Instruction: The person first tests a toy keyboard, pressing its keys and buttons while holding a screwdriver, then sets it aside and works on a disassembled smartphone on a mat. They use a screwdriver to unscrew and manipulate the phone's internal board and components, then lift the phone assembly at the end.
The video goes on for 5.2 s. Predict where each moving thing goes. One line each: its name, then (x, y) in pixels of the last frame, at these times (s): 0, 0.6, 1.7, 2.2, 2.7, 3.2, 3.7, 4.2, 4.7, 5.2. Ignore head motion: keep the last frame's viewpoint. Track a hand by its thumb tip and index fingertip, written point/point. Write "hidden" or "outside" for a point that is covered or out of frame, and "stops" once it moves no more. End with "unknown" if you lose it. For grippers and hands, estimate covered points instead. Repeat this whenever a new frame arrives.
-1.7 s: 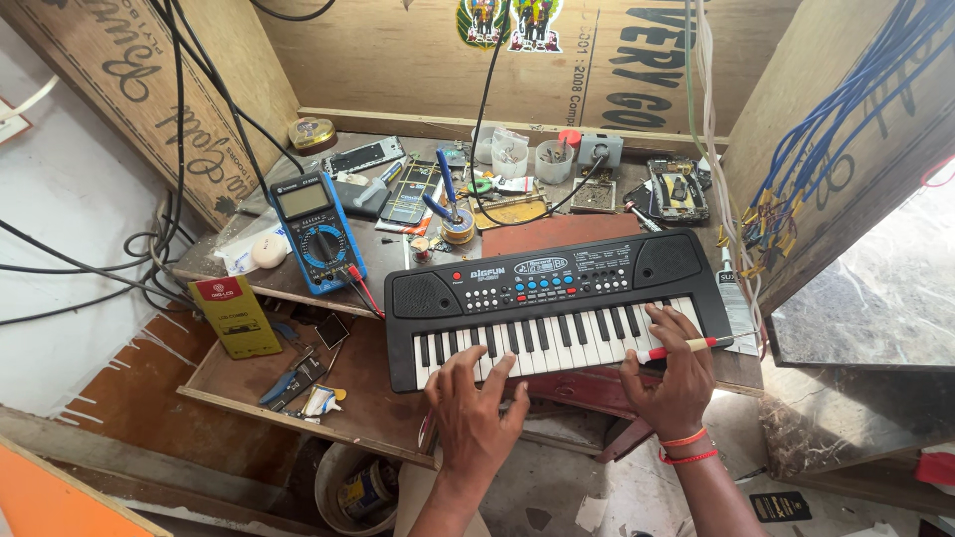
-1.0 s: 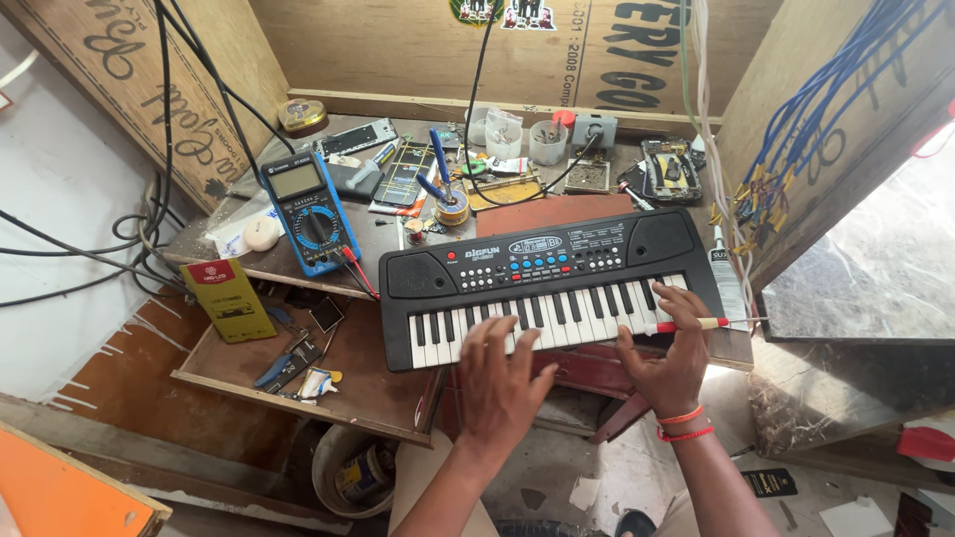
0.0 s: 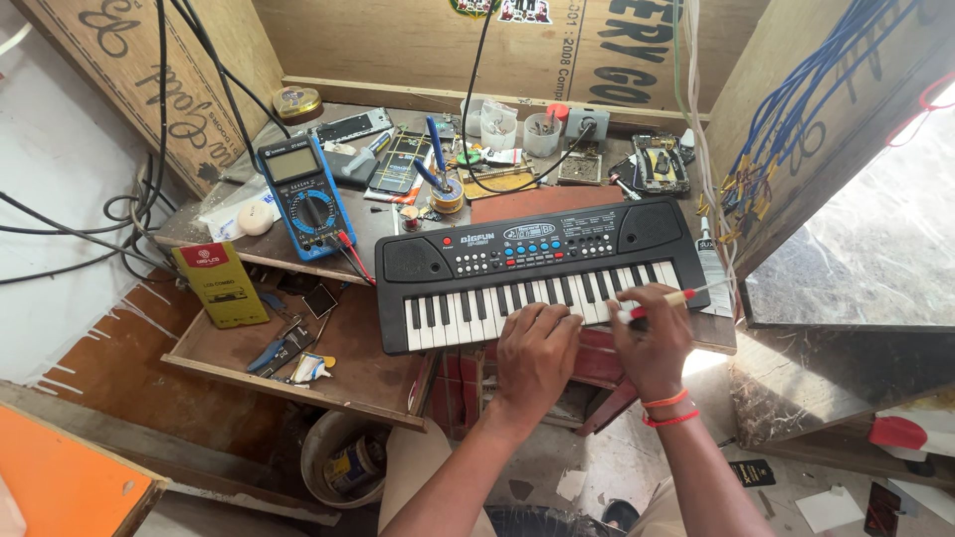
red-handled screwdriver: (668, 300) (652, 301) (655, 302) (688, 311) (641, 281) (644, 286) (645, 287) (645, 288) (638, 247) (629, 242)
left hand: (578, 328)/(576, 316) (542, 328)/(496, 294) (530, 331)/(501, 296) (503, 346)/(471, 328) (508, 336)/(485, 315) (557, 311)/(513, 261) (557, 300)/(507, 261) (559, 303)/(507, 260) (560, 304)/(514, 259) (560, 306)/(515, 260)
right hand: (607, 305)/(623, 296) (600, 314)/(613, 289) (606, 314)/(623, 290) (618, 317)/(646, 306) (590, 300)/(599, 284) (595, 302)/(602, 285) (594, 303)/(600, 287) (594, 303)/(601, 289) (590, 268)/(601, 255) (596, 260)/(588, 244)

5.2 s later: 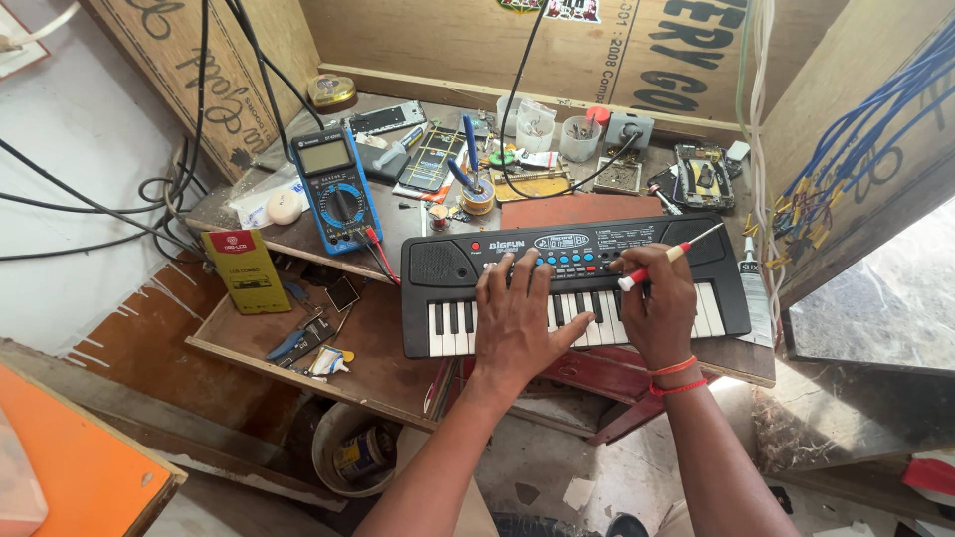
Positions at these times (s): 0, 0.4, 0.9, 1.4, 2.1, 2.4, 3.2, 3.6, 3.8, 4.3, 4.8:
black toy keyboard: (571, 285) (571, 285) (571, 285) (571, 285) (571, 285) (571, 285) (571, 285) (573, 284) (573, 285) (560, 289) (447, 401)
red-handled screwdriver: (667, 257) (659, 251) (655, 249) (668, 248) (662, 248) (666, 248) (671, 248) (672, 251) (674, 255) (762, 325) (654, 422)
left hand: (588, 318)/(544, 267) (588, 317)/(546, 268) (589, 317)/(547, 267) (585, 317)/(547, 274) (587, 321)/(542, 261) (588, 321)/(546, 261) (613, 363)/(582, 349) (558, 330)/(576, 348) (553, 321)/(569, 326) (543, 330)/(546, 316) (384, 431)/(390, 390)
right hand: (630, 273)/(623, 256) (626, 274)/(619, 257) (627, 271)/(618, 255) (630, 267)/(628, 251) (608, 265)/(623, 247) (608, 266)/(624, 246) (627, 257)/(632, 244) (627, 253)/(637, 248) (634, 254)/(647, 250) (714, 304)/(735, 307) (649, 432)/(636, 393)

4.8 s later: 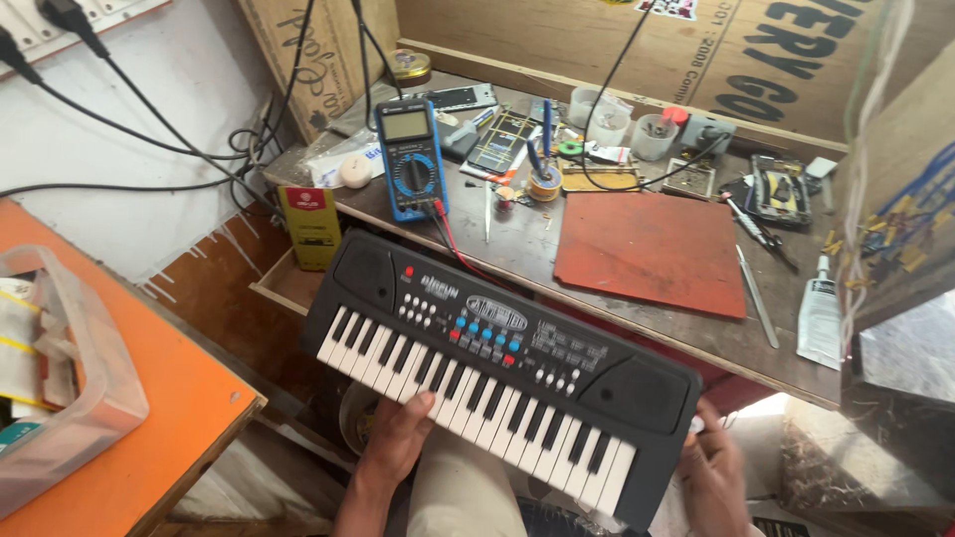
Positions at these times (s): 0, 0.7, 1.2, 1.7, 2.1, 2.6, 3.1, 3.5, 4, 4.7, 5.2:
black toy keyboard: (495, 373) (376, 314) (383, 300) (383, 301) (370, 295) stops
red-handled screwdriver: (695, 427) (510, 344) (511, 344) (519, 360) (536, 387) (695, 489) (819, 477) (757, 329) hidden hidden (737, 247)
disassembled smartphone: (779, 191) (779, 191) (779, 191) (779, 191) (779, 191) (779, 191) (779, 191) (779, 191) (769, 182) (771, 176) (693, 245)
left hand: (428, 394)/(435, 357) (341, 339)/(330, 327) (349, 320)/(344, 310) (357, 330)/(330, 324) (389, 366)/(375, 357) (441, 385)/(429, 359) (616, 298)/(613, 264) (641, 291)/(615, 243) (651, 291)/(616, 246) (657, 286)/(622, 247) (648, 278)/(619, 231)
right hand: (691, 435)/(679, 397) (480, 349)/(478, 339) (485, 350)/(499, 323) (497, 366)/(506, 335) (510, 388)/(510, 366) (719, 486)/(666, 456) (792, 443)/(775, 425) (721, 313)/(733, 296) (733, 187)/(796, 156) (733, 184)/(831, 148) (691, 278)/(738, 213)

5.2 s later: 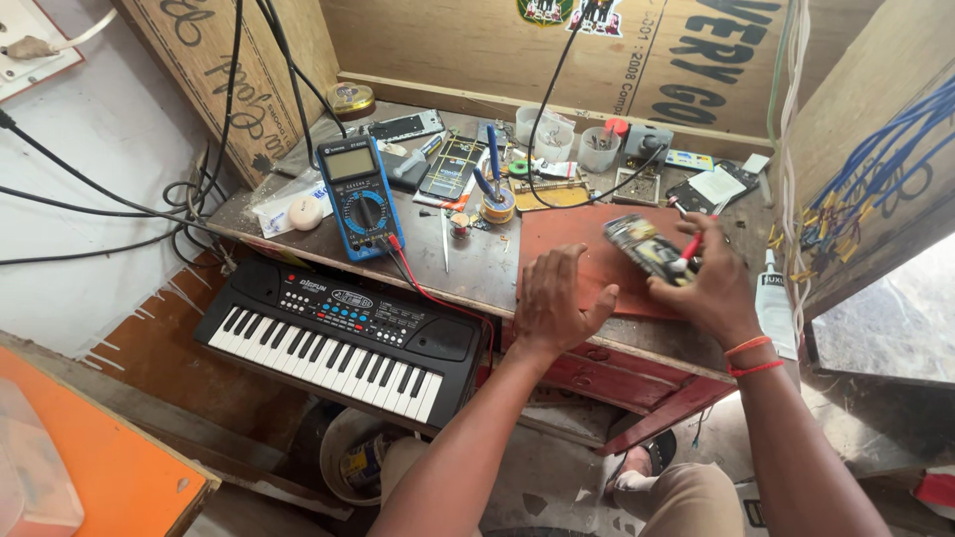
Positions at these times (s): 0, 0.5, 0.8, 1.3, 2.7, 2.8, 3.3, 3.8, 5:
red-handled screwdriver: (691, 248) (611, 244) (646, 238) (646, 247) (653, 226) (657, 218) (655, 227) (677, 214) (715, 190)
disassembled smartphone: (651, 249) (591, 264) (588, 265) (583, 265) (586, 266) (585, 266) (594, 265) (586, 267) (586, 267)
small black phone module: hidden hidden (596, 260) (596, 260) (596, 260) (596, 261) (619, 249) (644, 221) (640, 241)
left hand: (612, 287)/(579, 245) (566, 298)/(547, 225) (551, 294)/(536, 225) (540, 289)/(527, 221) (550, 253)/(552, 244) (564, 258)/(567, 248) (587, 259)/(584, 252) (519, 256)/(523, 230) (475, 262)/(462, 216)
right hand: (653, 282)/(687, 215) (615, 297)/(593, 215) (629, 296)/(615, 218) (637, 294)/(621, 232) (632, 247)/(635, 209) (633, 239)/(644, 207) (627, 249)/(635, 222) (649, 223)/(663, 205) (687, 188)/(687, 195)

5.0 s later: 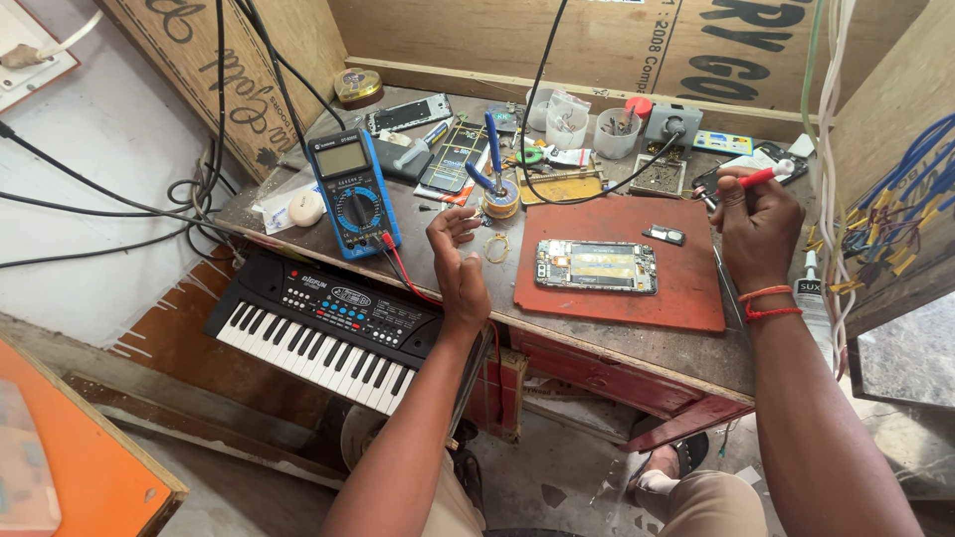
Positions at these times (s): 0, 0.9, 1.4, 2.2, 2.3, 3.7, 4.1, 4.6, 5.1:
red-handled screwdriver: (754, 178) (738, 178) (654, 214) (640, 212) (636, 213) (708, 191) (653, 193) (595, 181) (616, 229)
left hand: (477, 259)/(464, 210) (520, 250)/(511, 243) (511, 247)/(504, 246) (503, 244)/(497, 248) (503, 245)/(497, 249) (517, 248)/(506, 255) (519, 248)/(509, 255) (519, 254)/(508, 257) (550, 284)/(523, 243)
right hand: (720, 175)/(720, 182) (720, 177)/(721, 185) (644, 223)/(656, 236) (627, 220)/(643, 235) (625, 222)/(640, 237) (686, 188)/(696, 213) (643, 202)/(640, 222) (583, 174)/(590, 198) (586, 223)/(621, 244)

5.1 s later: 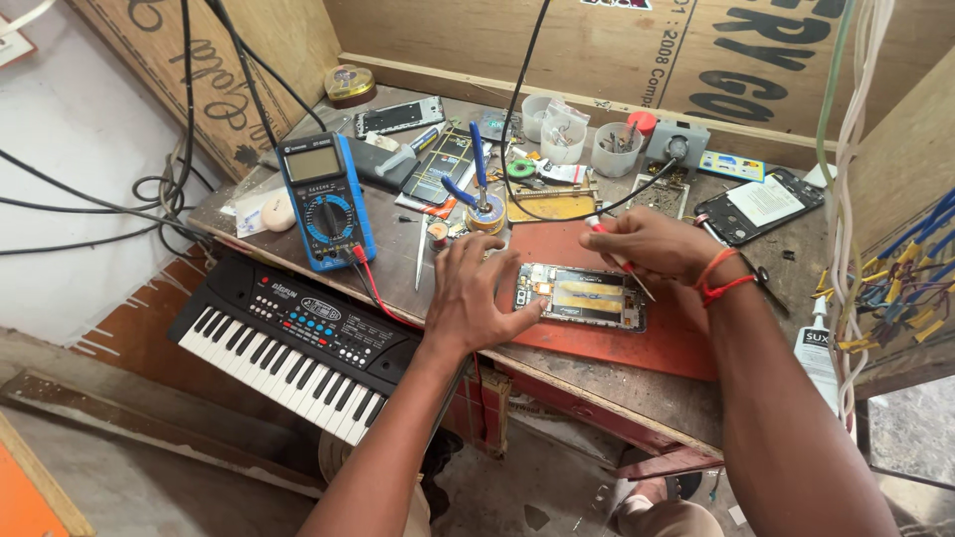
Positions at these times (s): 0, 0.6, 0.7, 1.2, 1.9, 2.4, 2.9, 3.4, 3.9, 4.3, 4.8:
red-handled screwdriver: (613, 249) (608, 244) (603, 245) (571, 247) (600, 269) (586, 264) (662, 225) (578, 239) (567, 245) stops
disassembled smartphone: (580, 297) (592, 307) (596, 311) (599, 313) (590, 310) stops
left hand: (538, 305)/(512, 258) (548, 343)/(525, 279) (547, 345)/(528, 282) (546, 342)/(535, 280) (520, 300)/(522, 271) (523, 294)/(523, 279) (525, 293)/(526, 285) (530, 295)/(533, 286) stops
right hand: (581, 240)/(618, 265) (599, 266)/(591, 271) (601, 269)/(584, 266) (561, 275)/(556, 252) (583, 286)/(587, 240) (578, 281)/(572, 240) (642, 236)/(686, 186) (576, 250)/(599, 216) (565, 254)/(586, 219) (568, 253)/(588, 217) (560, 256)/(584, 218)

